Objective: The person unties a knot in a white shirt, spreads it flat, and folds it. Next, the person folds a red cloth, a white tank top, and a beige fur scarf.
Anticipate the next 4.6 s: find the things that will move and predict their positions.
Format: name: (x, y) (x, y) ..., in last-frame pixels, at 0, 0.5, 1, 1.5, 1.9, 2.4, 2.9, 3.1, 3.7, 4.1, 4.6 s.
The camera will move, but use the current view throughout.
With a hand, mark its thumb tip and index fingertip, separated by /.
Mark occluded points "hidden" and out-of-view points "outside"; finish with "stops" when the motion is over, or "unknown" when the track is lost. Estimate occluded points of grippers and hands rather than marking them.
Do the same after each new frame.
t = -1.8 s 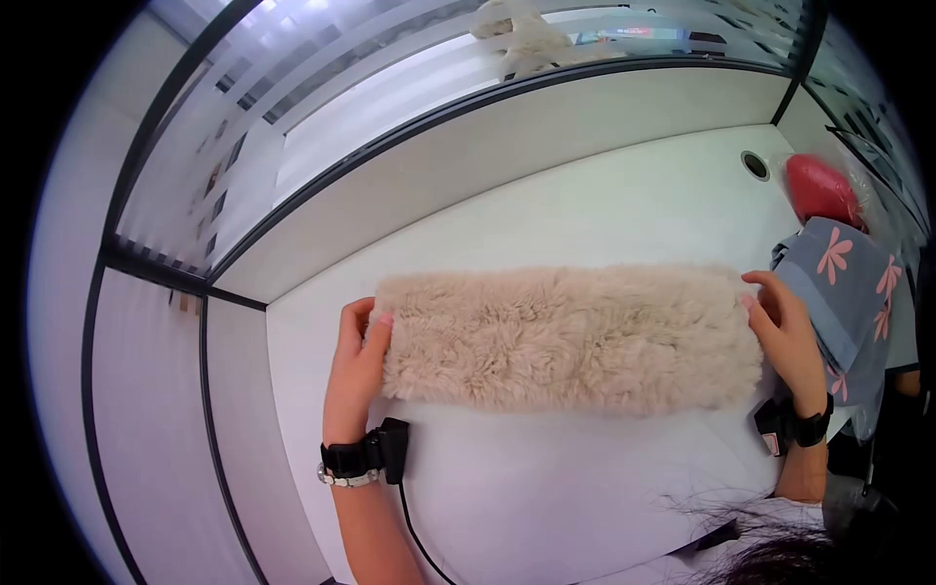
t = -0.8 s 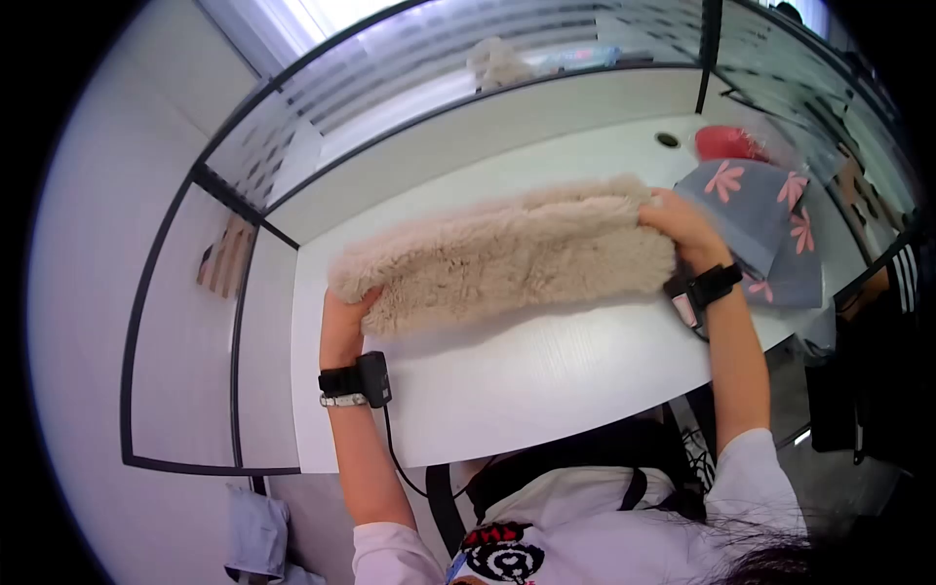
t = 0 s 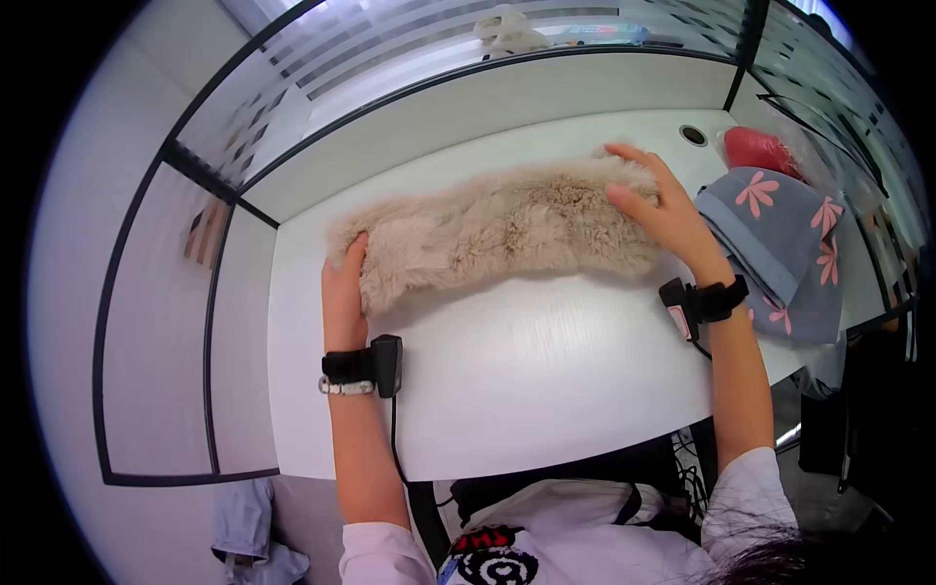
beige fur scarf: (497, 230) (500, 229) (490, 230) (492, 244) (499, 247) (502, 242) (499, 241) (508, 246) (510, 242) (510, 254) (514, 251)
left hand: (361, 231)/(365, 222) (362, 241)/(364, 230) (357, 240)/(354, 229) (373, 253)/(366, 240) (377, 253)/(372, 243) (381, 257)/(377, 254) (379, 257)/(376, 257) (378, 257)/(376, 255) (382, 261)/(378, 258) (382, 262)/(379, 257) (379, 268)/(378, 247)
right hand: (609, 194)/(617, 143) (621, 209)/(623, 186) (629, 210)/(636, 181) (633, 216)/(628, 186) (643, 210)/(640, 188) (634, 193)/(641, 192) (631, 221)/(633, 197) (652, 247)/(652, 212) (643, 178)/(648, 164) (639, 215)/(658, 203) (643, 175)/(640, 163)

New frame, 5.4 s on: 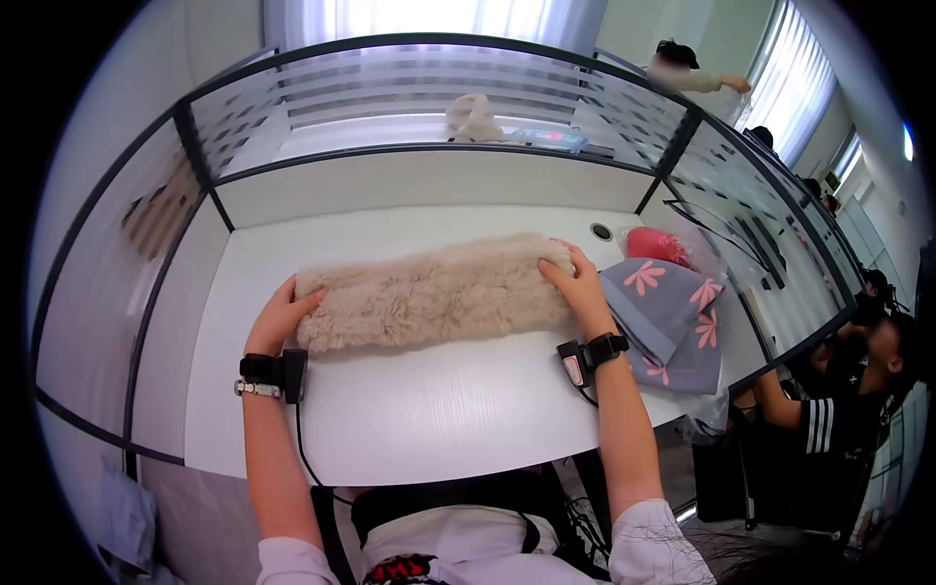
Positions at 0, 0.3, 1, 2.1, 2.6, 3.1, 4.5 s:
beige fur scarf: (434, 295) (436, 297) (434, 295) (410, 285) (435, 292) (440, 291) (435, 299)
right hand: (540, 258)/(545, 244) (542, 250)/(544, 245) (543, 250)/(551, 243) (534, 252)/(554, 256) (485, 297)/(500, 265) (494, 295)/(496, 260) (492, 309)/(486, 264)

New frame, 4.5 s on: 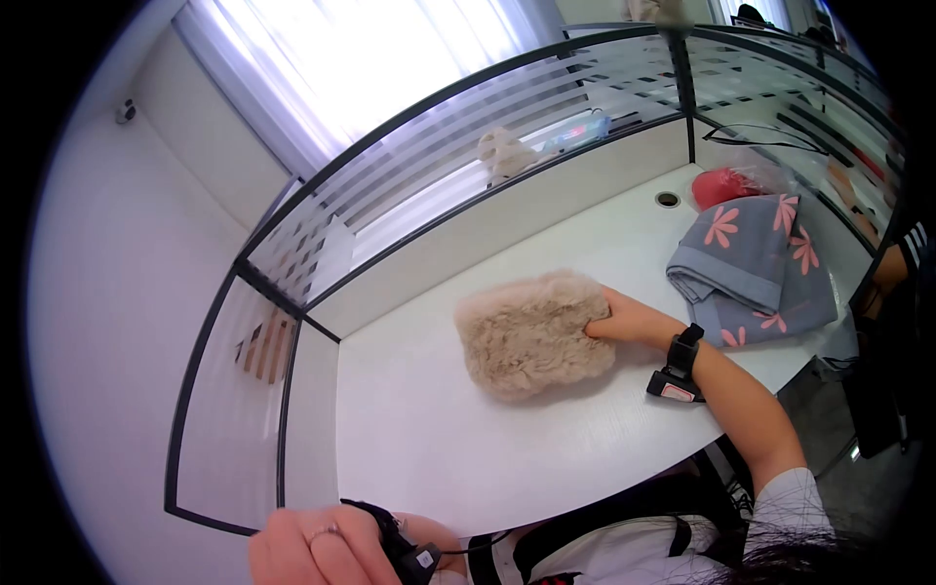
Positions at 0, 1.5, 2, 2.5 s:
beige fur scarf: (534, 336) hidden (839, 159) hidden
gray cloth with pink flowers: (750, 269) (750, 269) (750, 269) (721, 275)
left hand: outside (375, 284)/(372, 280) (372, 277)/(385, 274) (349, 278)/(371, 292)

